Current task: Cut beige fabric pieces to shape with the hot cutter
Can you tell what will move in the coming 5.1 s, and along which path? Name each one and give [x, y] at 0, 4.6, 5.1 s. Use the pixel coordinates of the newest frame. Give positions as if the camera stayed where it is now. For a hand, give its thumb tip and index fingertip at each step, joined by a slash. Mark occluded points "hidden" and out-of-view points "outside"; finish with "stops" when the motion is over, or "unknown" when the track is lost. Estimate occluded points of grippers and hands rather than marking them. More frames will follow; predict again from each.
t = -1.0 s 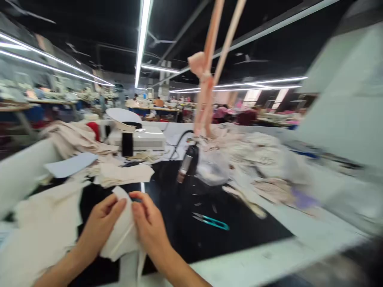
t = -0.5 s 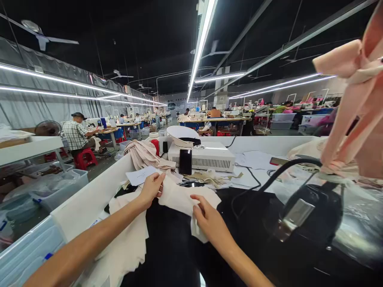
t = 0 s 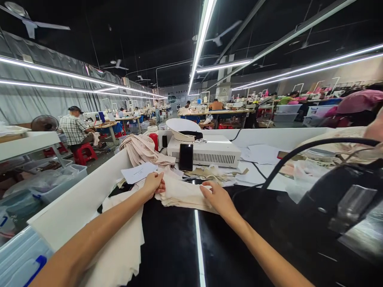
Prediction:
beige fabric piece: [183, 192] [188, 199] [188, 199]
left hand: [167, 173]/[165, 175] outside outside

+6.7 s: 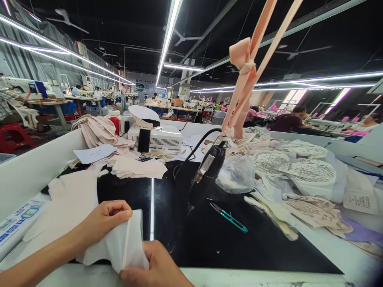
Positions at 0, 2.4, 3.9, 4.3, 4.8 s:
black handheld hot cutter: [209, 168] hidden [184, 190] stops
beige fabric piece: [123, 243] [139, 209] [139, 208] [139, 206] [138, 205]
left hand: [137, 211]/[125, 223] [153, 241]/[148, 237] [154, 231]/[153, 236] [154, 228]/[154, 232] [150, 223]/[153, 231]

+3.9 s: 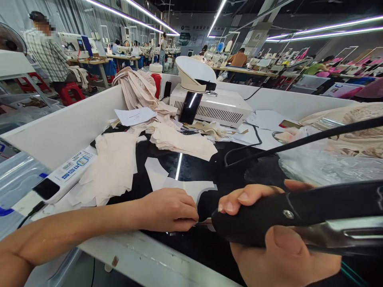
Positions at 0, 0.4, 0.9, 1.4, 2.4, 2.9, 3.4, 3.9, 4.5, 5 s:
black handheld hot cutter: [311, 219] [313, 219] [313, 218] [311, 219] [314, 219] [330, 212] [327, 212] [323, 211] [351, 215] [353, 203]
beige fabric piece: [178, 188] [179, 187] [179, 185] [179, 187] [176, 187] [175, 188] [175, 187] [174, 187] [180, 195] [170, 211]
left hand: [195, 221]/[194, 225] [197, 219]/[196, 222] [192, 211]/[195, 220] [189, 216]/[194, 220] [188, 219]/[194, 219] [189, 219]/[194, 219] [190, 220]/[194, 220] [191, 221]/[194, 220] [179, 220]/[188, 232] [203, 233]/[210, 237]
right hand: [267, 208]/[286, 182] [264, 206]/[286, 183] [265, 208]/[285, 184] [262, 204]/[285, 183] [265, 207]/[286, 184] [270, 203]/[289, 182] [264, 200]/[282, 183] [264, 204]/[279, 181] [294, 209]/[309, 186] [324, 199]/[334, 195]

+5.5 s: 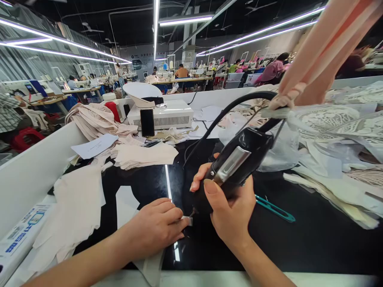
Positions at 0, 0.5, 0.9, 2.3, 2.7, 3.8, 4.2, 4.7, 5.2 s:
black handheld hot cutter: [236, 166] [238, 165] [237, 167] [247, 177] [247, 174] [237, 169] [233, 168] [234, 177] [248, 179]
left hand: [186, 232]/[188, 221] [184, 232]/[186, 222] [184, 232]/[185, 222] [178, 233]/[180, 229] [177, 229]/[180, 227] stops
right hand: [201, 173]/[213, 168] [201, 173]/[215, 167] [206, 173]/[217, 166] [213, 186]/[223, 178] [212, 184]/[224, 166] [203, 174]/[216, 161] [201, 175]/[215, 163] [198, 185]/[210, 168] [207, 185]/[220, 169]

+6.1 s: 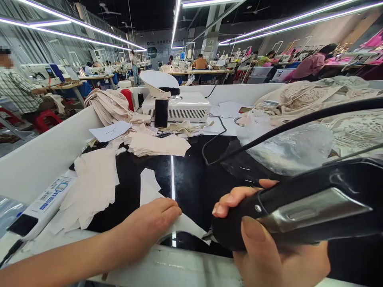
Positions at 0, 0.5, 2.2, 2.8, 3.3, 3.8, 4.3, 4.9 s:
black handheld hot cutter: [305, 209] [296, 220] hidden [276, 188] [265, 181] [251, 171] [258, 180] [247, 172]
left hand: [157, 228]/[179, 223] [166, 224]/[180, 221] [181, 264]/[190, 234] [175, 262]/[189, 235] [176, 261]/[189, 237] [178, 260]/[190, 236] [177, 261]/[185, 232] [176, 265]/[184, 234]
right hand: [239, 203]/[262, 185] [231, 212]/[256, 192] unknown

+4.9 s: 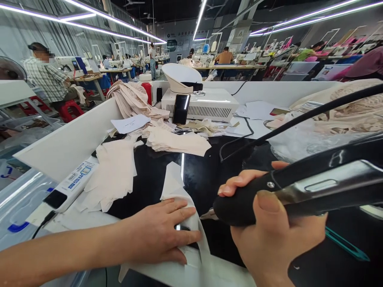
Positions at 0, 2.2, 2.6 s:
black handheld hot cutter: [308, 185] [296, 193] [294, 195]
right hand: [248, 179]/[276, 168] [253, 212]/[267, 196] [240, 203]/[270, 192]

